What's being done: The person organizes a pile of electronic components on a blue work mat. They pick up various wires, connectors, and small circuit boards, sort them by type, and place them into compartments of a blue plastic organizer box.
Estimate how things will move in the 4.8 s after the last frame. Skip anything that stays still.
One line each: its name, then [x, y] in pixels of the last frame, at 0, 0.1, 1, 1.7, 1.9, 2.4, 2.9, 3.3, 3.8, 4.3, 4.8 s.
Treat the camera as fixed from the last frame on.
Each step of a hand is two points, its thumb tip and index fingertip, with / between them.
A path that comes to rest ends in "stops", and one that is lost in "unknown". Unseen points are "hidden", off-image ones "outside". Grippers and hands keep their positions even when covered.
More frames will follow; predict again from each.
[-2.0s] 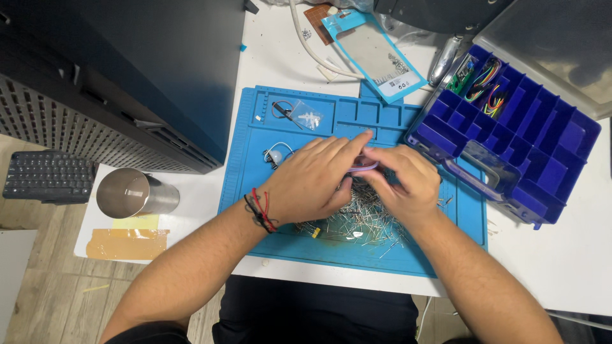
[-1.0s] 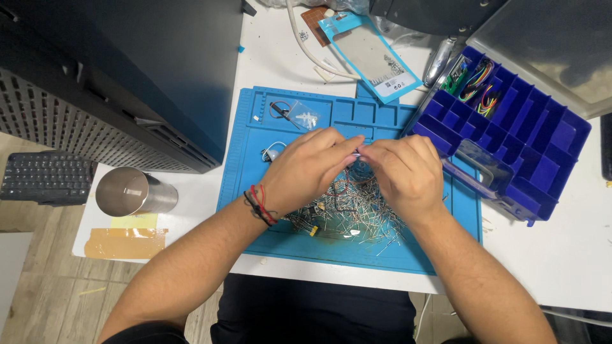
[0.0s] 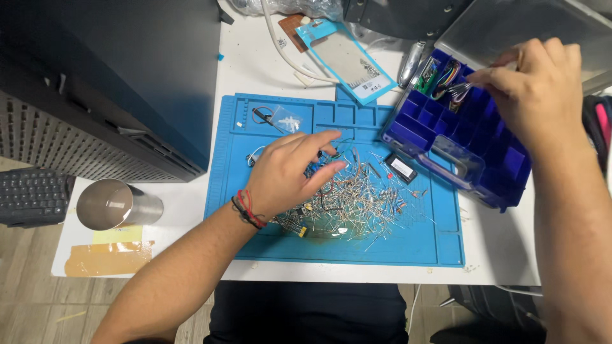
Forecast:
small thin-legged component: hidden hidden hidden hidden hidden hidden hidden [319, 162] [325, 155] [330, 146] [342, 142]
left hand: [342, 167]/[338, 138] [343, 169]/[340, 143] [344, 175]/[339, 160] [345, 176]/[334, 168] [344, 177]/[331, 172] [316, 138]/[304, 139] [289, 121]/[274, 132] [310, 150]/[305, 142] [315, 155]/[316, 149] [319, 141]/[323, 134] [328, 149]/[335, 134]
right hand: [478, 73]/[469, 81] [485, 80]/[478, 79] [465, 107]/[462, 84] [458, 98]/[462, 87] [460, 97]/[463, 104] [455, 101]/[462, 84] [337, 158]/[333, 139] [323, 169]/[323, 163] [337, 159]/[333, 161] [342, 153]/[340, 154] [356, 143]/[353, 142]

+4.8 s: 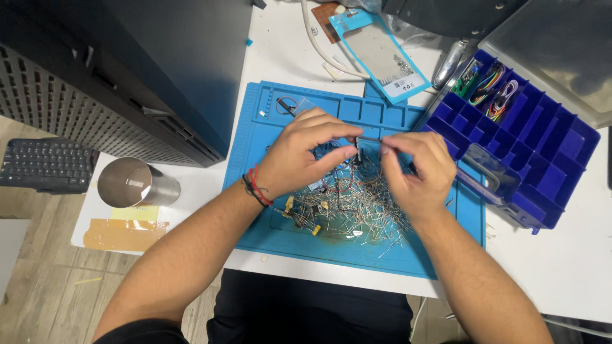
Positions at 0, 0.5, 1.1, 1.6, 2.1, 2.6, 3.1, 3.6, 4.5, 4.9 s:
resistor strip with yellow taped ends: [307, 204] [307, 204] [307, 204] [307, 204] [307, 204] [307, 204] [307, 204] [308, 196] [313, 184] [340, 178]
left hand: [353, 146]/[363, 130] [359, 157]/[361, 143] [355, 149]/[356, 141] [341, 136]/[339, 127] [328, 131]/[313, 137] [323, 144]/[307, 141] [334, 147]/[307, 155] [317, 190]/[317, 180] [305, 182]/[303, 182] [332, 180]/[334, 180]
right hand: [384, 142]/[381, 141] [381, 146]/[384, 143] [458, 145]/[442, 141] [411, 154]/[403, 149] [336, 203]/[344, 199] [368, 166]/[365, 160] [343, 199]/[336, 182] [355, 191]/[357, 170] [346, 187]/[347, 177] [346, 193]/[349, 173]

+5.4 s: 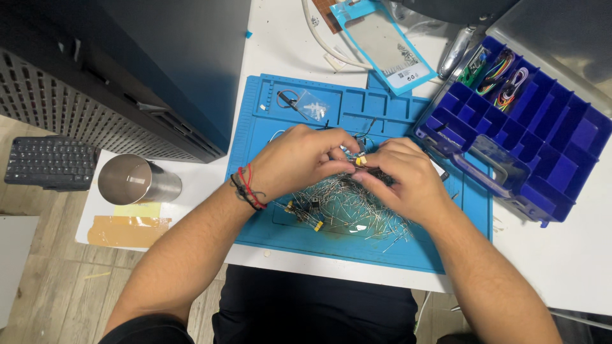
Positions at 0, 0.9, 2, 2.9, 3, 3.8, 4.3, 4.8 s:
resistor strip with yellow taped ends: [350, 160] [360, 153] [358, 139] [362, 144] [361, 143] [368, 138] [352, 117] [365, 136]
single loose resistor: hidden hidden hidden hidden hidden [379, 150] [406, 139] hidden
left hand: [346, 169]/[355, 153] [359, 157]/[366, 145] [352, 142]/[361, 125] [360, 148]/[369, 140] [360, 147]/[370, 141] [361, 144]/[370, 140] [343, 125]/[349, 121] [351, 139]/[361, 126]
right hand: [353, 174]/[357, 163] [373, 153]/[373, 147] [382, 146]/[387, 148] [376, 150]/[380, 144] [380, 149]/[383, 148] [387, 147]/[393, 156] [418, 137]/[421, 145] [377, 158]/[378, 157]

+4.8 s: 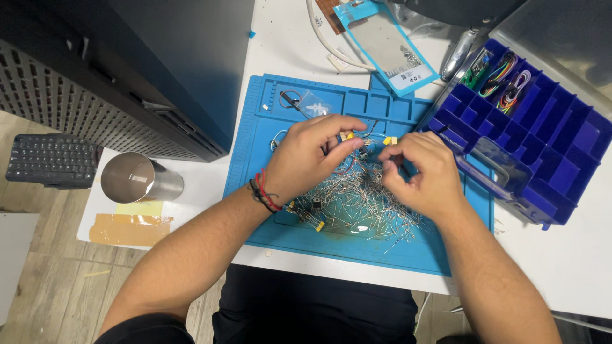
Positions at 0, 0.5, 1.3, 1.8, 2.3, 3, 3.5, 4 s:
resistor strip with yellow taped ends: [369, 138] [374, 149] [372, 150] [371, 158] [372, 156] [370, 150] [371, 152] [375, 154]
left hand: [355, 140]/[365, 127] [364, 152]/[371, 143] [362, 150]/[367, 147] [361, 154]/[363, 153] [363, 158]/[364, 156] [354, 152]/[363, 150] [358, 153]/[363, 151] [364, 155]/[372, 149]
right hand: [381, 159]/[382, 159] [385, 150]/[383, 144] [378, 152]/[377, 145] [377, 157]/[375, 157] [377, 154]/[376, 154] [378, 150]/[376, 151] [377, 152]/[375, 149] [383, 156]/[384, 153]

